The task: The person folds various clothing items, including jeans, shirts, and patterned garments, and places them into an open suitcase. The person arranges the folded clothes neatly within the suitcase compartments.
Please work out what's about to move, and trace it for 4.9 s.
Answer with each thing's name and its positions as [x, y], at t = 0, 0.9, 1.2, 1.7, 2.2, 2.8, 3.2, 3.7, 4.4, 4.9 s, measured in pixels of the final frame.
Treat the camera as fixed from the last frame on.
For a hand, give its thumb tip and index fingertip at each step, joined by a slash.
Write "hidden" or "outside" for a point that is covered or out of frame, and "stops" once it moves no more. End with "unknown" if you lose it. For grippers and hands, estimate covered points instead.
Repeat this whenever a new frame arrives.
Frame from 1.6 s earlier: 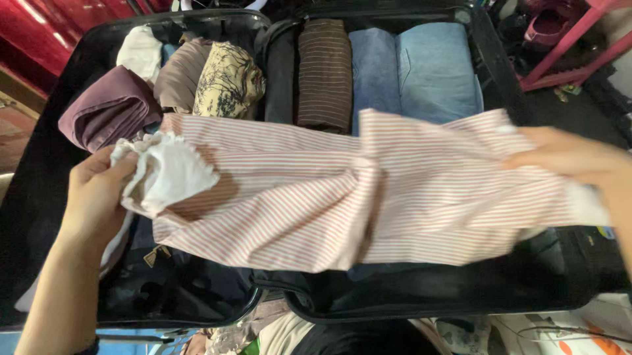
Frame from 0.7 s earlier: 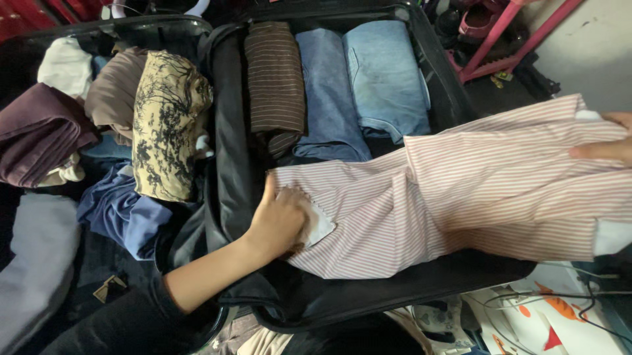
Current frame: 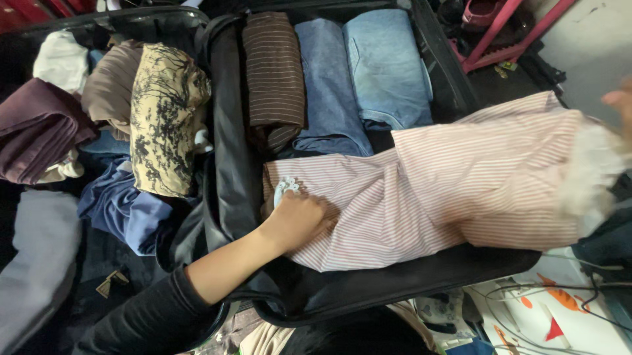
pink striped shirt with white trim: [425, 197] [408, 200] [404, 201] [431, 192] [367, 204] [359, 209] [355, 211] [387, 207] [383, 200] [375, 193]
left hand: [327, 225]/[318, 212] [301, 154]/[294, 142] [326, 215]/[321, 200] [353, 211]/[372, 187] [300, 106]/[316, 107] [333, 208]/[347, 200] [300, 213]/[299, 203] [384, 232]/[370, 185] [368, 234]/[371, 168] [372, 244]/[376, 185]
right hand: [558, 129]/[576, 128] [497, 119]/[502, 98] [478, 169]/[494, 150] [528, 163]/[526, 143] [499, 154]/[483, 112] [404, 200]/[409, 168] [398, 200]/[404, 176] [412, 199]/[409, 154] [388, 192]/[403, 149] [393, 173]/[400, 145]

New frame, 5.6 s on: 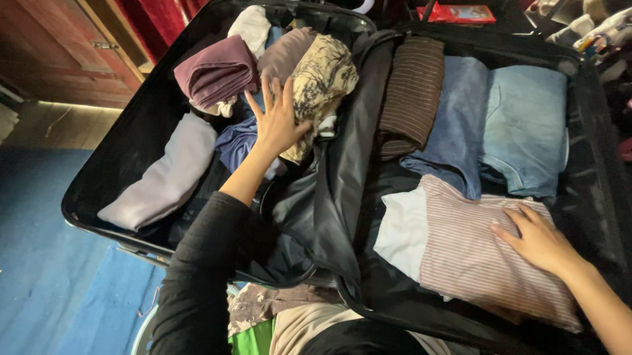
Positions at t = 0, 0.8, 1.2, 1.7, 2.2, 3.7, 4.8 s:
cream and black patterned garment: [318, 89] [304, 111] [418, 90] [474, 215] [440, 204] [440, 196] [490, 227]
left hand: [312, 123]/[289, 77] [303, 122]/[301, 78] [395, 117]/[388, 52] [457, 193]/[472, 190] [411, 172]/[400, 159] [395, 257]/[406, 217] [441, 203]/[453, 191]
right hand: [494, 229]/[510, 208] [501, 224]/[509, 202] [510, 219]/[517, 181] [544, 189]/[502, 189] [502, 195]/[492, 189] [508, 195]/[504, 199] [580, 261]/outside

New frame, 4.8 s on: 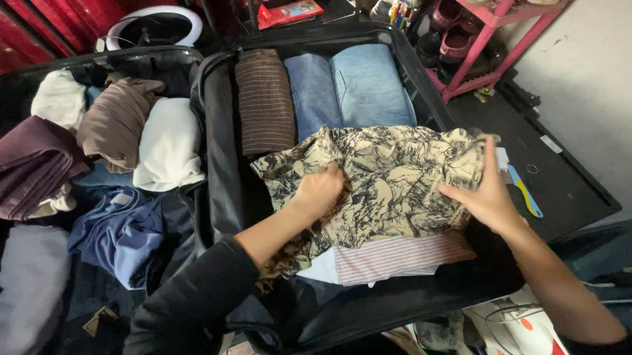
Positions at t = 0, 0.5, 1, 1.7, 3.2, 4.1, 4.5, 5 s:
cream and black patterned garment: [375, 187] [380, 183] [368, 191] [370, 184] [350, 203] [415, 204] [406, 207] [401, 215]
left hand: [328, 187]/[334, 172] [362, 220]/[371, 175] [363, 223]/[358, 172] [457, 218]/[447, 179] [328, 220]/[289, 206] [380, 188]/[379, 165] [375, 259]/[370, 248] [374, 234]/[368, 169]
right hand: [440, 185]/[490, 132] [475, 171]/[482, 134] [415, 193]/[438, 163] [501, 155]/[484, 148] [393, 159]/[401, 158] [477, 229]/[486, 223] [420, 199]/[428, 173] [397, 220]/[402, 164]

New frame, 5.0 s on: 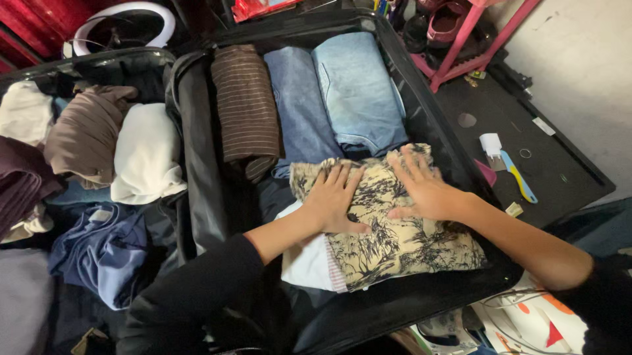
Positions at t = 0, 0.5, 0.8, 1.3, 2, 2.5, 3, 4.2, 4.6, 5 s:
cream and black patterned garment: [393, 219] [387, 226] [379, 227] [366, 236] [325, 256] stops
white ribbed knit top: [147, 154] [147, 154] [147, 154] [147, 154] [147, 154] [94, 124] [178, 145] [371, 121] [338, 164] [341, 173]
left hand: [367, 234]/[358, 166] [364, 245]/[357, 179] [363, 244]/[361, 177] [352, 196]/[352, 171] [179, 168]/[128, 139] [34, 109]/[26, 103] [99, 108]/[120, 94] [305, 169]/[334, 147] [304, 182]/[290, 159] [323, 229]/[353, 199]
right hand: [391, 216]/[393, 158] [386, 225]/[389, 164] [372, 232]/[367, 181] [373, 211]/[367, 158] [352, 246]/[328, 205] [287, 244]/[266, 189] [197, 149]/[188, 66] unknown

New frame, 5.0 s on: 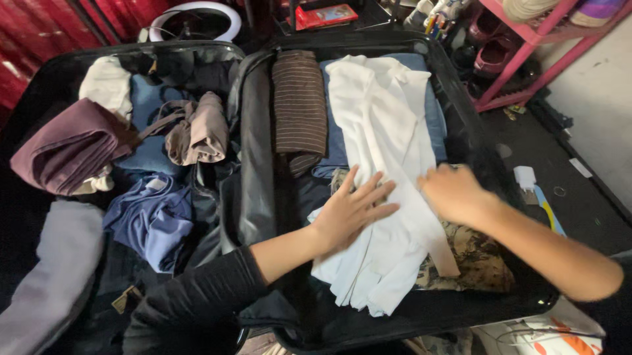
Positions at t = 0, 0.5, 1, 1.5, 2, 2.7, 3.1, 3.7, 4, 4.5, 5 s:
white ribbed knit top: [385, 177] [393, 178] [388, 177] [395, 198] [386, 152] [394, 156] [418, 218] [413, 238] [416, 238] [418, 234] [405, 232]
left hand: [361, 227]/[396, 203] [355, 247]/[366, 238] [367, 244]/[382, 239] [364, 244]/[377, 249] [353, 114]/[343, 127] [366, 119]/[361, 120] [422, 167]/[425, 157] [422, 199]/[427, 185] [420, 187]/[408, 182] [399, 238]/[397, 202] [375, 277]/[399, 203]
right hand: [429, 194]/[419, 183] [436, 255]/[397, 239] [429, 258]/[394, 238] [454, 278]/[430, 268] [419, 144]/[413, 146] [424, 150]/[418, 145] [454, 274]/[445, 261] [436, 214]/[437, 165] [449, 198]/[470, 194] [413, 245]/[420, 191] [409, 234]/[413, 187]

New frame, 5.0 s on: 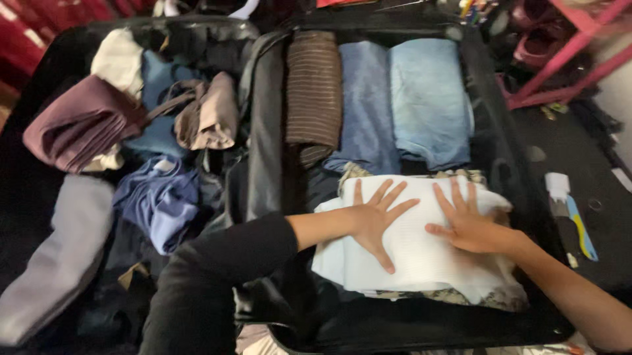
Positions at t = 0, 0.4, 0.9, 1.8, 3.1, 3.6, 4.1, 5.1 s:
blue sweater with black flower: [163, 106] [163, 106] [160, 95] [129, 136] [388, 144] [412, 151] [430, 137] [386, 150]
left hand: [382, 277]/[416, 202] [387, 236]/[386, 207] [183, 122]/[162, 140] [97, 98]/[100, 107] [386, 222]/[385, 169] [375, 218]/[379, 179] [367, 159]/[358, 152] [342, 137]/[341, 151]
right hand: [423, 236]/[432, 186] [392, 249]/[395, 204] [387, 244]/[386, 205] [363, 222]/[355, 185] [415, 163]/[451, 118] [487, 128]/[488, 125] [542, 102]/[529, 94] [423, 133]/[434, 125]

